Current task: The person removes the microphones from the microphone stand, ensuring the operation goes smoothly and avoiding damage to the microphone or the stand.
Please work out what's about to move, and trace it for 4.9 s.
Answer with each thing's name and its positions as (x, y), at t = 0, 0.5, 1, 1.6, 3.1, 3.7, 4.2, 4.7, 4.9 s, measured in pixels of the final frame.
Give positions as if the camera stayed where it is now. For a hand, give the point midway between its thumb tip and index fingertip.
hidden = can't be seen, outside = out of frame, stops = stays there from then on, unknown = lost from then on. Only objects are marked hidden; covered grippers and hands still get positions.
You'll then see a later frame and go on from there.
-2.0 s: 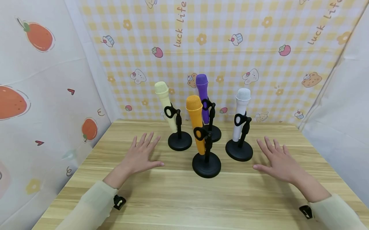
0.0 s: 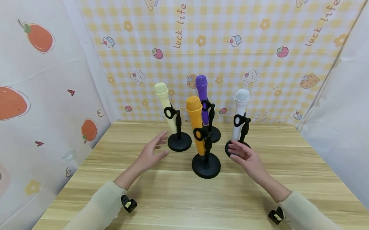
left hand: (166, 141) (171, 136) (179, 131) (187, 125) (194, 117) stops
right hand: (230, 149) (221, 148) (215, 146) (210, 144) (207, 143) stops

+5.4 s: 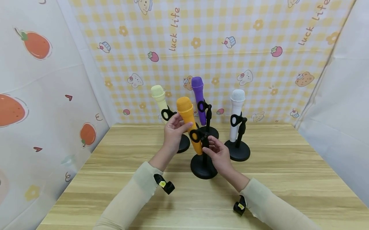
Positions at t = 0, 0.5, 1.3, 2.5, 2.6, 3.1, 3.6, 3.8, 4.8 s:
orange microphone: (191, 125) (190, 125) (181, 125) (180, 133) (180, 134) (177, 138) (173, 144) (171, 146) (156, 157)
left hand: (187, 117) (185, 117) (177, 117) (175, 120) (175, 120) (171, 123) (167, 127) (165, 129) (151, 139)

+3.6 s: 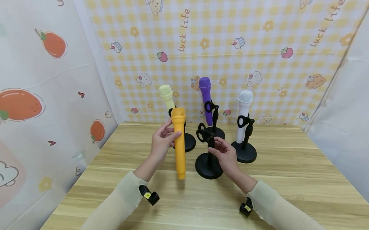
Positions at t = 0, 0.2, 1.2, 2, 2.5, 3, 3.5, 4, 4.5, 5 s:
orange microphone: (180, 142) (178, 145) (162, 155) (148, 159) (132, 162) (118, 168) (110, 176) (105, 181) (103, 182) (104, 184)
black microphone stand: (210, 155) (210, 154) (209, 155) (200, 152) (189, 151) (176, 151) (166, 147) (156, 143) (152, 138) (148, 136)
left hand: (174, 126) (172, 128) (158, 138) (143, 141) (127, 143) (116, 149) (110, 158) (106, 163) (104, 165) (107, 167)
right hand: (209, 143) (209, 144) (208, 143) (199, 139) (186, 138) (172, 137) (160, 133) (149, 129) (144, 125) (141, 123)

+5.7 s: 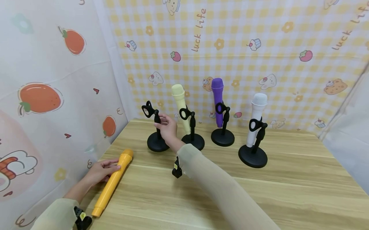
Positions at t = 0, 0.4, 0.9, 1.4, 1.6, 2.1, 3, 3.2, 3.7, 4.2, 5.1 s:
black microphone stand: (159, 132) (159, 132) (159, 133) (160, 133) (160, 133) (159, 133) (161, 134) (161, 135) (164, 138) stops
left hand: (116, 165) (116, 165) (116, 165) (116, 165) (116, 165) (116, 166) (118, 166) (117, 167) (115, 166) (111, 159) (127, 150)
right hand: (152, 118) (153, 120) (155, 121) (153, 121) (154, 121) (154, 121) (155, 122) (156, 123) (158, 126) (159, 130) (176, 133)

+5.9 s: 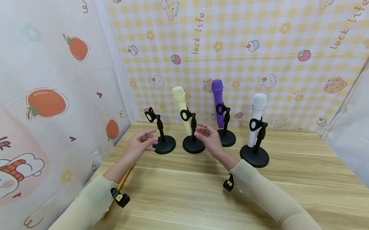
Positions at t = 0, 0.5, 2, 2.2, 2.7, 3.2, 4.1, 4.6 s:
pale yellow microphone: (183, 110) (183, 110) (183, 110) (183, 110) (184, 110) (184, 110) (187, 109) (190, 110)
black microphone stand: (193, 134) (193, 134) (193, 134) (194, 134) (194, 134) (194, 134) (197, 134) (201, 136)
left hand: (154, 134) (165, 122) (174, 103) (176, 102) (178, 101) (178, 101) (181, 99) (185, 101)
right hand: (194, 129) (199, 125) (194, 120) (192, 120) (191, 120) (191, 121) (194, 120) (198, 123)

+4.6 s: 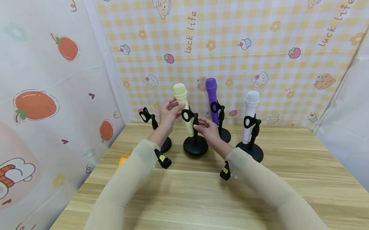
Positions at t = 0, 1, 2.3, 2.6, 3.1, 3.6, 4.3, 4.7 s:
pale yellow microphone: (185, 109) (193, 118) (197, 127) stops
black microphone stand: (195, 135) (203, 146) (207, 155) stops
left hand: (179, 100) (188, 109) (192, 118) stops
right hand: (193, 122) (202, 133) (206, 142) stops

